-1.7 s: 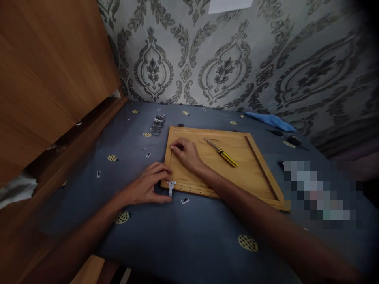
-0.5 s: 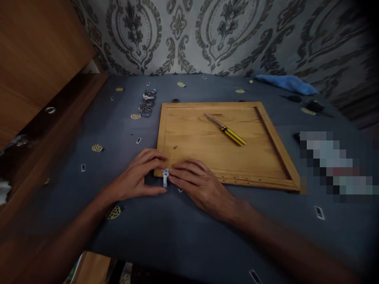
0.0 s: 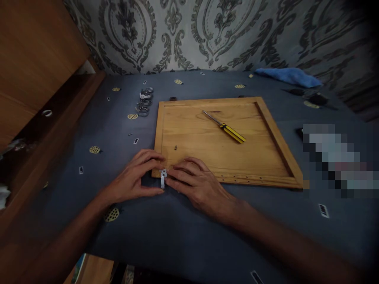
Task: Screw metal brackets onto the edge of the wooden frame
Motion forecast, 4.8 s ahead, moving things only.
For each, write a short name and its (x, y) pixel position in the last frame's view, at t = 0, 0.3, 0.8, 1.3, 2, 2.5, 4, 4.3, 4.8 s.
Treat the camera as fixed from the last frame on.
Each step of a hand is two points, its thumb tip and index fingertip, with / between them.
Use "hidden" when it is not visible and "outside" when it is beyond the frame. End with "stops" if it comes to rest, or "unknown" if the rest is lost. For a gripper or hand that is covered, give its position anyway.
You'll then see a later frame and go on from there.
small screw: (176, 148) (176, 148) (169, 152) (162, 158) (165, 170) stops
left hand: (164, 192)/(165, 171) (168, 151)/(171, 151) (172, 146)/(173, 154) (163, 156)/(159, 162) (165, 166)/(164, 169) (164, 166)/(165, 169) (162, 168)/(168, 167) stops

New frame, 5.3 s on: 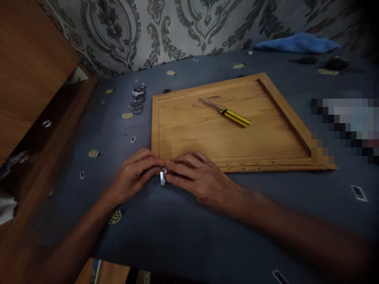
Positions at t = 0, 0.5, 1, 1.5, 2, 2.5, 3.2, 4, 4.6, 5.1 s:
yellow and black screwdriver: (227, 113) (227, 113) (227, 113) (227, 113) (227, 113) (227, 113) (227, 113) (227, 113) (228, 113) (215, 106)
left hand: (162, 167)/(168, 166) (162, 167)/(168, 168) (163, 168)/(169, 167) (155, 174)/(161, 162) (169, 189)/(166, 167) (170, 187)/(165, 168) (169, 187)/(164, 168) (168, 184)/(162, 168) (165, 184)/(161, 169) (167, 186)/(161, 169)
right hand: (172, 178)/(164, 176) (172, 178)/(164, 176) (172, 179)/(165, 177) (172, 178)/(165, 177) (171, 180)/(165, 177) (170, 181)/(165, 177) (171, 179)/(166, 177) (176, 178)/(165, 176) (235, 116)/(236, 118) unknown

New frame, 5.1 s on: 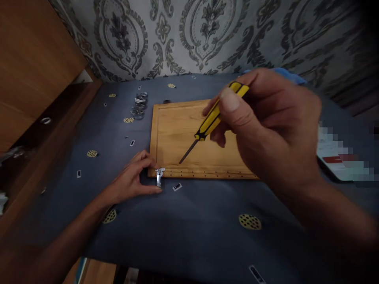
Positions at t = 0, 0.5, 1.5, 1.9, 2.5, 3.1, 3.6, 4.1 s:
yellow and black screwdriver: (207, 126) (160, 145) (158, 148) stops
right hand: (210, 91)/(225, 113) (151, 131)/(165, 139) (145, 138)/(161, 143) (139, 153)/(153, 153) (142, 152)/(158, 149) (144, 153)/(162, 150) (144, 155)/(166, 152) (147, 152)/(167, 154)

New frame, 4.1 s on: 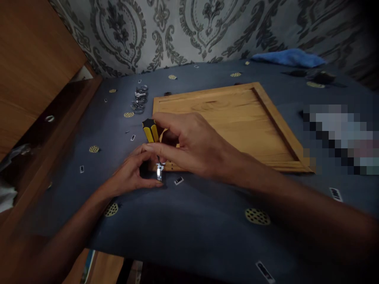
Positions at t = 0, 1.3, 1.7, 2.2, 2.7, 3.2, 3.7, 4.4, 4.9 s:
right hand: (144, 144)/(164, 145) (143, 145)/(162, 146) (147, 144)/(158, 146) (137, 142)/(163, 141) (137, 144)/(162, 142) (148, 152)/(166, 153) (145, 148)/(161, 150) (141, 140)/(164, 140) (142, 145)/(167, 146)

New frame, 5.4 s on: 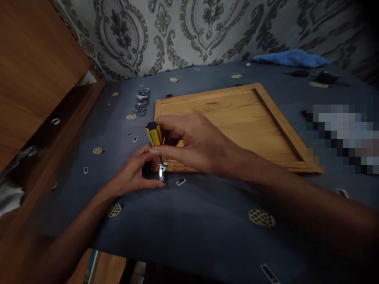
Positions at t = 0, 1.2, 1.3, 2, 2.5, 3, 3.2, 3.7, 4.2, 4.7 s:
yellow and black screwdriver: (156, 142) (158, 139) (157, 139) (162, 128) (159, 138) (158, 142) (157, 143) (165, 129) (161, 138) (157, 144)
right hand: (151, 148)/(166, 147) (145, 143)/(170, 141) (145, 145)/(168, 142) (144, 137)/(164, 135) (147, 143)/(168, 141) (146, 148)/(162, 147) (148, 149)/(162, 151) (141, 134)/(166, 135) (140, 142)/(171, 142) (151, 149)/(161, 149)

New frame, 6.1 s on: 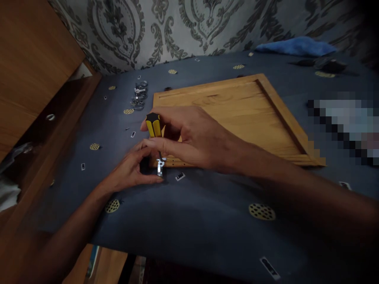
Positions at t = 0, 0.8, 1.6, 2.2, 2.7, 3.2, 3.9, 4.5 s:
yellow and black screwdriver: (156, 135) (160, 126) (162, 124) (159, 130) (159, 132) (154, 141) (154, 144) (134, 139)
left hand: (166, 176)/(156, 163) (166, 176)/(154, 164) (166, 178)/(157, 163) (164, 178)/(156, 165) (165, 178)/(158, 161) (164, 178)/(159, 161) (166, 177)/(154, 167) (163, 179)/(160, 156)
right hand: (143, 139)/(155, 140) (140, 129)/(171, 132) (142, 126)/(166, 130) (141, 134)/(166, 136) (140, 134)/(165, 137) (137, 149)/(165, 146) (134, 152)/(161, 149) (137, 142)/(108, 129)

